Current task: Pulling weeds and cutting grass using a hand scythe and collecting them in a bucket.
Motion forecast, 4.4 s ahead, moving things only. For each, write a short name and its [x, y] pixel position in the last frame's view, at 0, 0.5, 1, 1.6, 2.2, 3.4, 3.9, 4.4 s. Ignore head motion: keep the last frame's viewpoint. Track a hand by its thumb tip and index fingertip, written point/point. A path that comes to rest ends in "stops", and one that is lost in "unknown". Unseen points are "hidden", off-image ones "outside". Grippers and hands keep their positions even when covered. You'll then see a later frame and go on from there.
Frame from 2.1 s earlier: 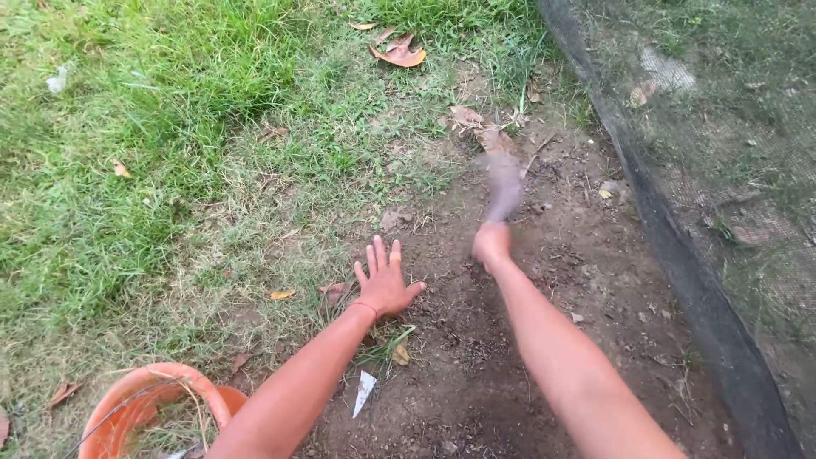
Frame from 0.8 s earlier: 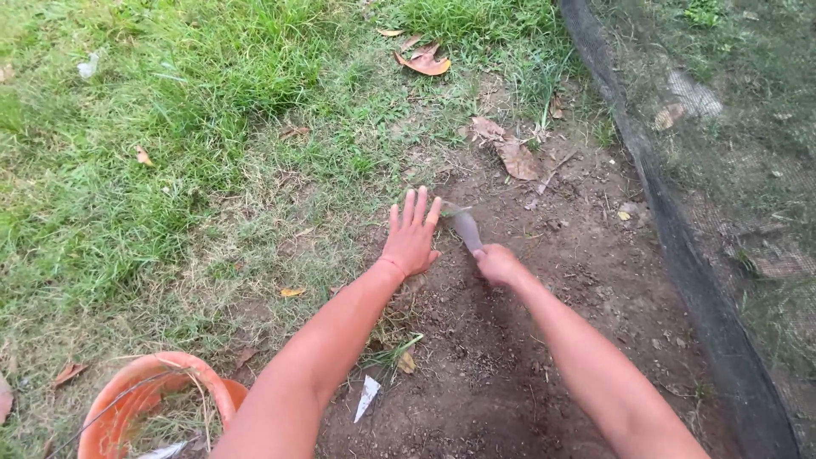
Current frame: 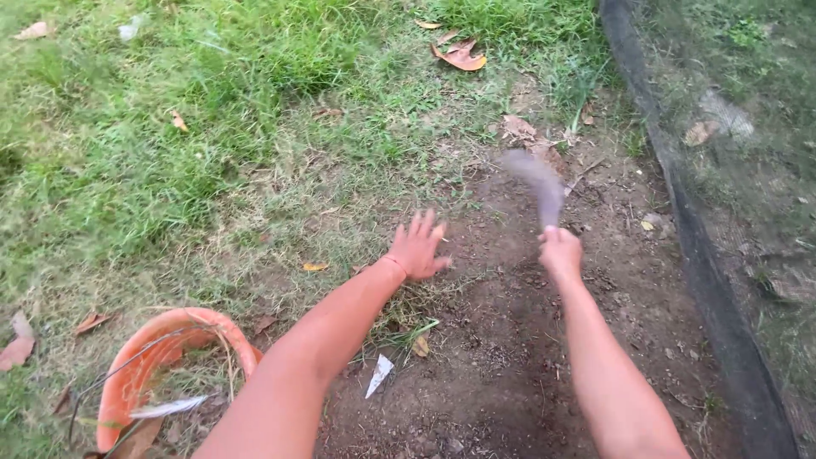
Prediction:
curved metal hand sickle: [546, 187] [459, 247] [460, 213] [502, 196] [491, 186] [456, 221] [522, 223] [506, 232]
left hand: [450, 260]/[443, 220] [417, 281]/[411, 218] [420, 272]/[406, 214] [414, 266]/[401, 211] [410, 252]/[395, 208] [408, 251]/[382, 208] [416, 252]/[393, 209] [420, 248]/[395, 207]
right hand: [547, 225]/[540, 235] [481, 277]/[487, 281] [463, 246]/[466, 260] [487, 226]/[485, 232] [514, 215]/[519, 226] [484, 246]/[483, 253] [519, 255]/[512, 264] [502, 253]/[494, 263]

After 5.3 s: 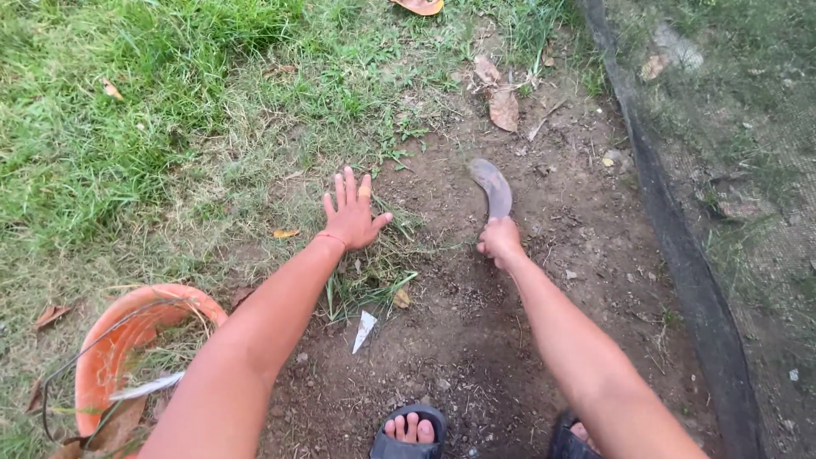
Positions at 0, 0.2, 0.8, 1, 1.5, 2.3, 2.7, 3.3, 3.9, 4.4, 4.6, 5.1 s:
curved metal hand sickle: [497, 191] [503, 189] [519, 181] [526, 171] [487, 175] [507, 172] [487, 181] [530, 151] [517, 152] [424, 199] [430, 213] [418, 231]
bunch of cut grass and weeds: [376, 263] [376, 263] [376, 263] [376, 263] [376, 263] [376, 263] [376, 263] [376, 263] [376, 263] [367, 244] [371, 243] [375, 248]
left hand: [391, 214]/[363, 173] [390, 215]/[363, 175] [390, 215]/[363, 175] [393, 216]/[368, 175] [392, 213]/[365, 173] [392, 215]/[366, 176] [391, 213]/[364, 175] [389, 219]/[362, 180] [388, 232]/[357, 187] [376, 275]/[345, 212] [378, 275]/[347, 208] [375, 272]/[355, 215]
right hand: [498, 216]/[497, 218] [499, 209]/[494, 216] [487, 223]/[486, 224] [487, 209]/[487, 210] [499, 200]/[494, 209] [498, 202]/[495, 210] [493, 204]/[491, 212] [511, 180]/[508, 186] [488, 185]/[484, 190] [437, 229]/[444, 237] [436, 241]/[438, 246] [424, 257]/[427, 267]

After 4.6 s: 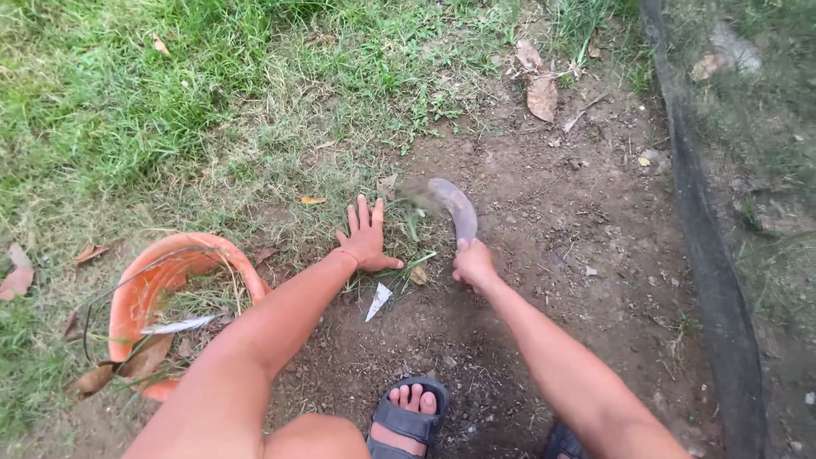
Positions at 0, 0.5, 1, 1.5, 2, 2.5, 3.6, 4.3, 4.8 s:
curved metal hand sickle: [460, 210] [446, 227] [473, 221] [441, 247] [521, 246] [492, 249] [417, 184] [435, 206] [435, 206]
bunch of cut grass and weeds: [398, 235] [400, 239] [404, 236] [400, 241] [402, 243] [402, 240] [376, 237] [378, 249] [385, 287]
left hand: [401, 267]/[377, 197] [399, 264]/[385, 205] [394, 253]/[384, 204] [389, 250]/[385, 212] [388, 250]/[384, 211] [388, 249]/[383, 209] [373, 236]/[349, 168] [374, 261]/[367, 211] [384, 329]/[365, 252]
right hand: [463, 240]/[464, 244] [449, 254]/[451, 264] [483, 252]/[478, 264] [444, 273]/[447, 285] [500, 277]/[493, 283] [492, 285]/[485, 289] [427, 186]/[440, 172] [378, 221]/[374, 209] [399, 325]/[372, 245]

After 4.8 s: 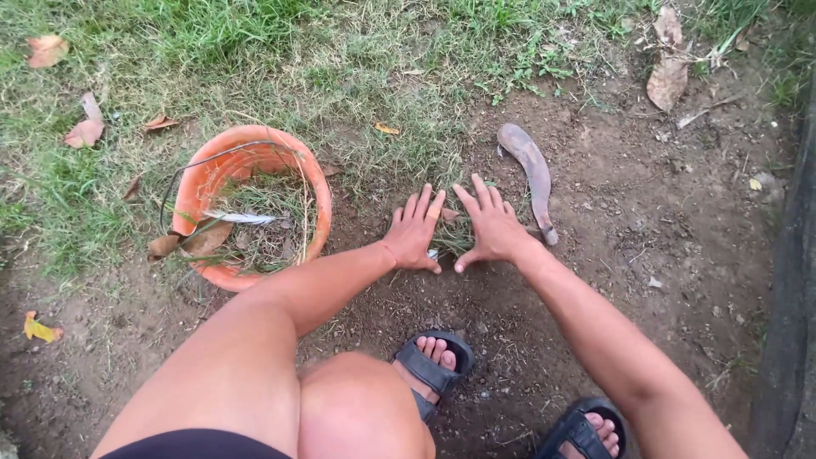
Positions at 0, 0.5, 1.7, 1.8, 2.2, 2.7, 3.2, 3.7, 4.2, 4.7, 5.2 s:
bunch of cut grass and weeds: [451, 232] [451, 229] [427, 126] [402, 124] [284, 144] [230, 197] [229, 171] [221, 202] [223, 205] [253, 223] [259, 223]
left hand: [436, 273]/[440, 191] [433, 247]/[444, 213] [402, 157]/[397, 115] [370, 161]/[364, 115] [228, 213]/[206, 167] [158, 288]/[126, 240] [169, 225]/[146, 196] [153, 280]/[123, 244] [174, 276]/[142, 244] [251, 308]/[197, 265] [251, 282]/[213, 256]
right hand: [455, 274]/[450, 186] [457, 255]/[451, 210] [400, 159]/[395, 126] [369, 166]/[361, 131] [229, 217]/[211, 182] [171, 287]/[155, 243] [172, 236]/[150, 208] [178, 266]/[116, 237] [185, 273]/[129, 240] [240, 278]/[197, 237] [260, 262]/[233, 238]

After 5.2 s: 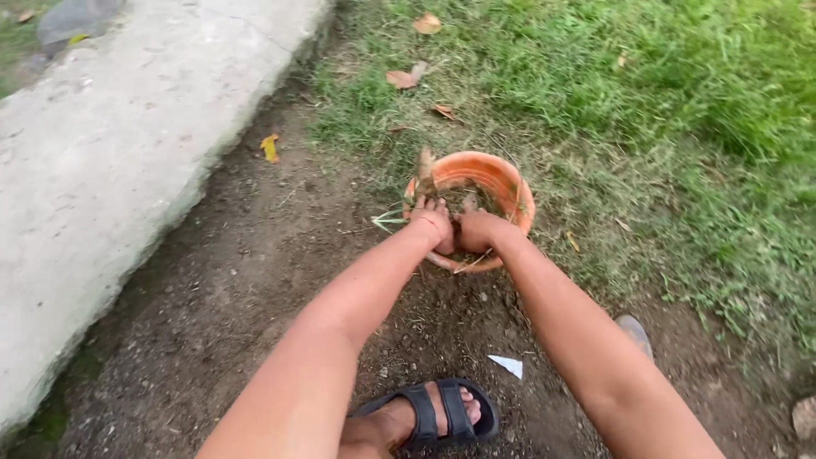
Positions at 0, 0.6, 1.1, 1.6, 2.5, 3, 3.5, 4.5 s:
curved metal hand sickle: [635, 337] [635, 337] [669, 377] [656, 375] [701, 371] [643, 346] [721, 387] [643, 355]
left hand: [449, 244]/[442, 207] [583, 271]/[597, 243] [606, 339]/[617, 330] [626, 341]/[661, 327] [640, 308]/[631, 309] [635, 307]/[627, 308] [629, 306]/[623, 307] [616, 309]/[616, 309]
right hand: [467, 239]/[464, 211] [640, 273]/[643, 258] [648, 397]/[690, 416] [648, 424]/[680, 433] [649, 385]/[641, 379] [619, 382]/[614, 379] [658, 387]/[651, 383] [625, 390]/[614, 390]

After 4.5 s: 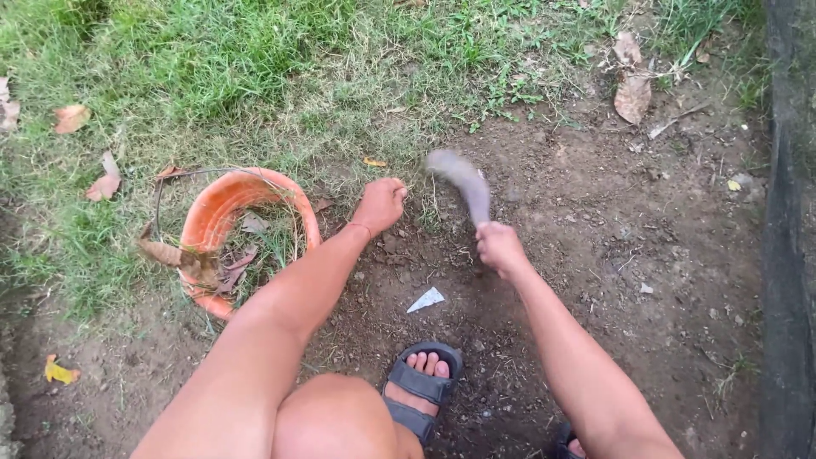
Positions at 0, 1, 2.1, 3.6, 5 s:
curved metal hand sickle: [471, 186] [442, 212] [520, 167] [420, 176] [433, 177]
left hand: [403, 191]/[405, 189] [409, 227]/[396, 179] [386, 189]/[383, 182] [373, 183]/[371, 177] [370, 191]/[375, 182]
right hand: [481, 227]/[477, 235] [460, 248]/[459, 260] [478, 211]/[472, 215] [436, 211]/[433, 222] [451, 215]/[454, 219]

